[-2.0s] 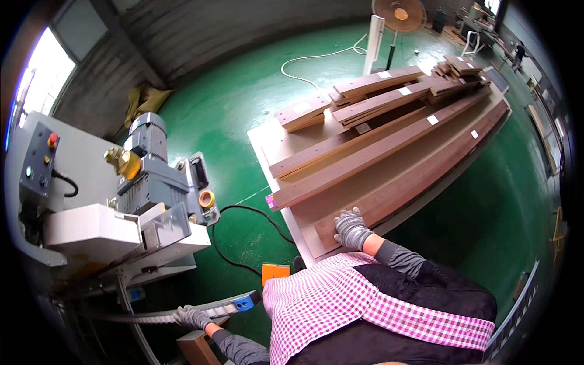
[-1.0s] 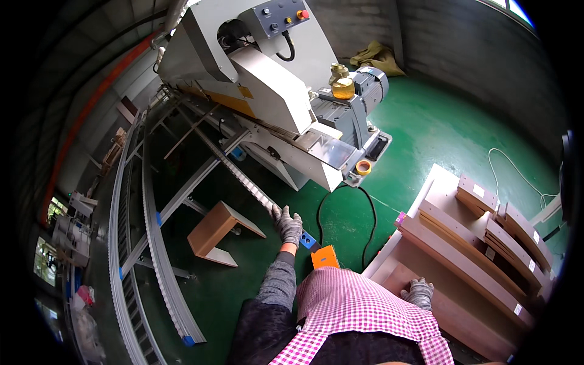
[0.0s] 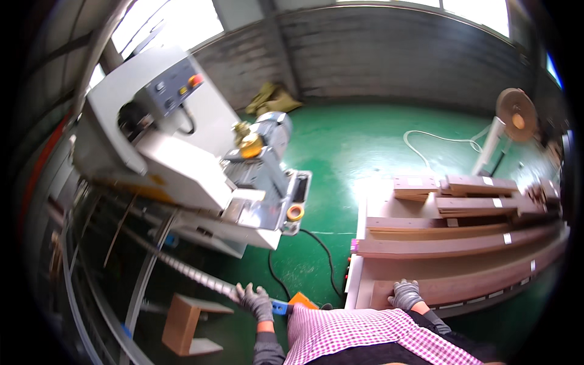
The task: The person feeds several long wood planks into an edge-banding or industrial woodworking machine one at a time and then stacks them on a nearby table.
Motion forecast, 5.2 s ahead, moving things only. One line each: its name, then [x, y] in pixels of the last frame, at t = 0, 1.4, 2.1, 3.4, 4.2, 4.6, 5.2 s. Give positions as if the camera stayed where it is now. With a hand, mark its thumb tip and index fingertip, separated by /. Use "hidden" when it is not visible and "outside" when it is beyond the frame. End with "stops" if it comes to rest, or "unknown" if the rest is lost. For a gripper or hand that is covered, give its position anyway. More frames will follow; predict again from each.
left hand: [260, 288]/[252, 285] [282, 288]/[273, 285] [237, 270]/[226, 267] [282, 289]/[267, 276] [258, 279]/[245, 272] [248, 277]/[238, 271] [243, 273]/[235, 269]

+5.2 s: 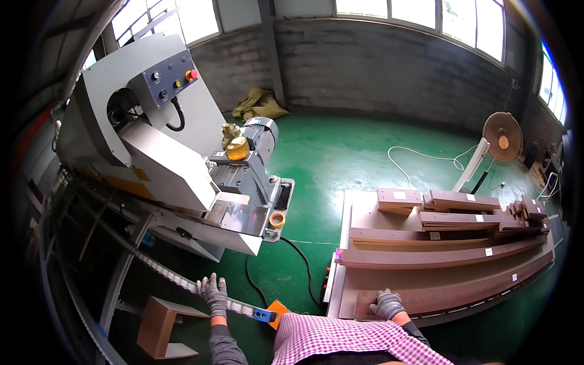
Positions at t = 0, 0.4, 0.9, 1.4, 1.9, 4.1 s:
left hand: [222, 280]/[214, 276] [244, 289]/[240, 286] [248, 289]/[244, 287] [220, 284]/[218, 280] [219, 277]/[212, 275] [192, 276]/[203, 265]
right hand: [370, 306]/[379, 296] [371, 306]/[380, 295] [374, 305]/[383, 293] [367, 305]/[374, 297] [363, 311]/[369, 298] [414, 262]/[418, 262]

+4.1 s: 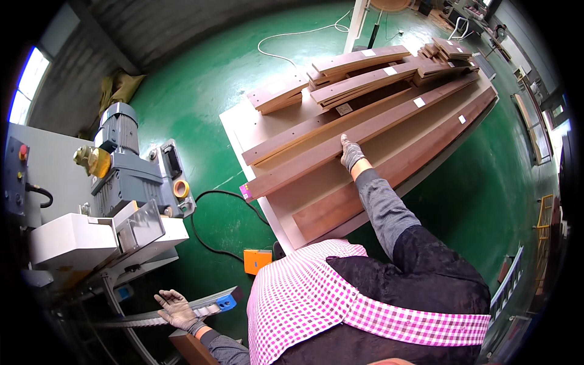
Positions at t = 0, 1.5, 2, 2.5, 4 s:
left hand: [159, 312]/[157, 295] [158, 308]/[157, 291] [161, 315]/[157, 295] [160, 314]/[157, 296] [169, 300]/[170, 284]
right hand: [337, 145]/[343, 142] [339, 142]/[355, 140] [345, 180]/[353, 171] [346, 179]/[353, 175] [358, 155]/[366, 165]

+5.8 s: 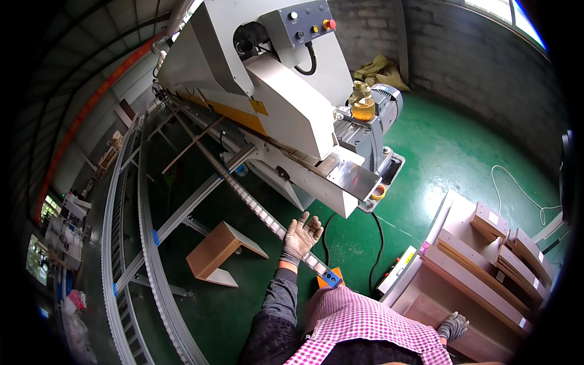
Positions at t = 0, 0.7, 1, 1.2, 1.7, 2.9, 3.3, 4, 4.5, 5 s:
narrow brown wood plank with white label: [193, 144] [193, 144] [193, 144] [193, 144] [193, 144] [234, 188] [252, 192] [402, 261] [499, 284] [510, 276]
right hand: [458, 313]/[457, 318] [458, 313]/[457, 318] [458, 312]/[457, 318] [458, 311]/[458, 316] [455, 311]/[458, 313] [453, 299]/[452, 295] [420, 282]/[420, 280] [388, 273]/[378, 262] [484, 275]/[479, 273] [484, 289]/[479, 285]

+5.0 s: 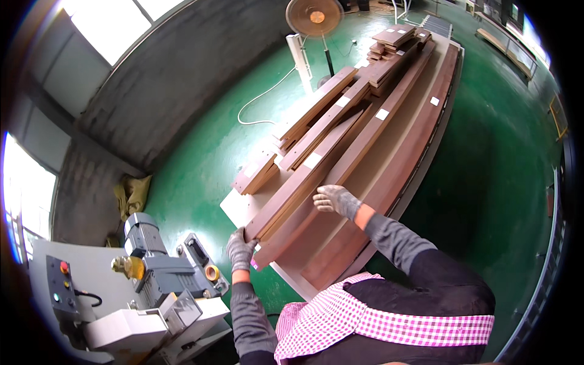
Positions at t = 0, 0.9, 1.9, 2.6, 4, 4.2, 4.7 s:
narrow brown wood plank with white label: [309, 164] [289, 201] [289, 201] [289, 201] hidden hidden hidden
narrow brown wood plank with white label: hidden outside outside outside [306, 171] [312, 159] [303, 169]
left hand: [258, 241]/[244, 229] [231, 340]/[225, 338] outside outside [263, 240]/[248, 225] [266, 223]/[253, 209] [241, 290]/[231, 286]
right hand: [322, 187]/[317, 191] [313, 258]/[312, 258] [292, 263]/[291, 261] [293, 277]/[294, 276] [306, 188]/[303, 195] [328, 219]/[322, 223] [338, 268]/[335, 271]

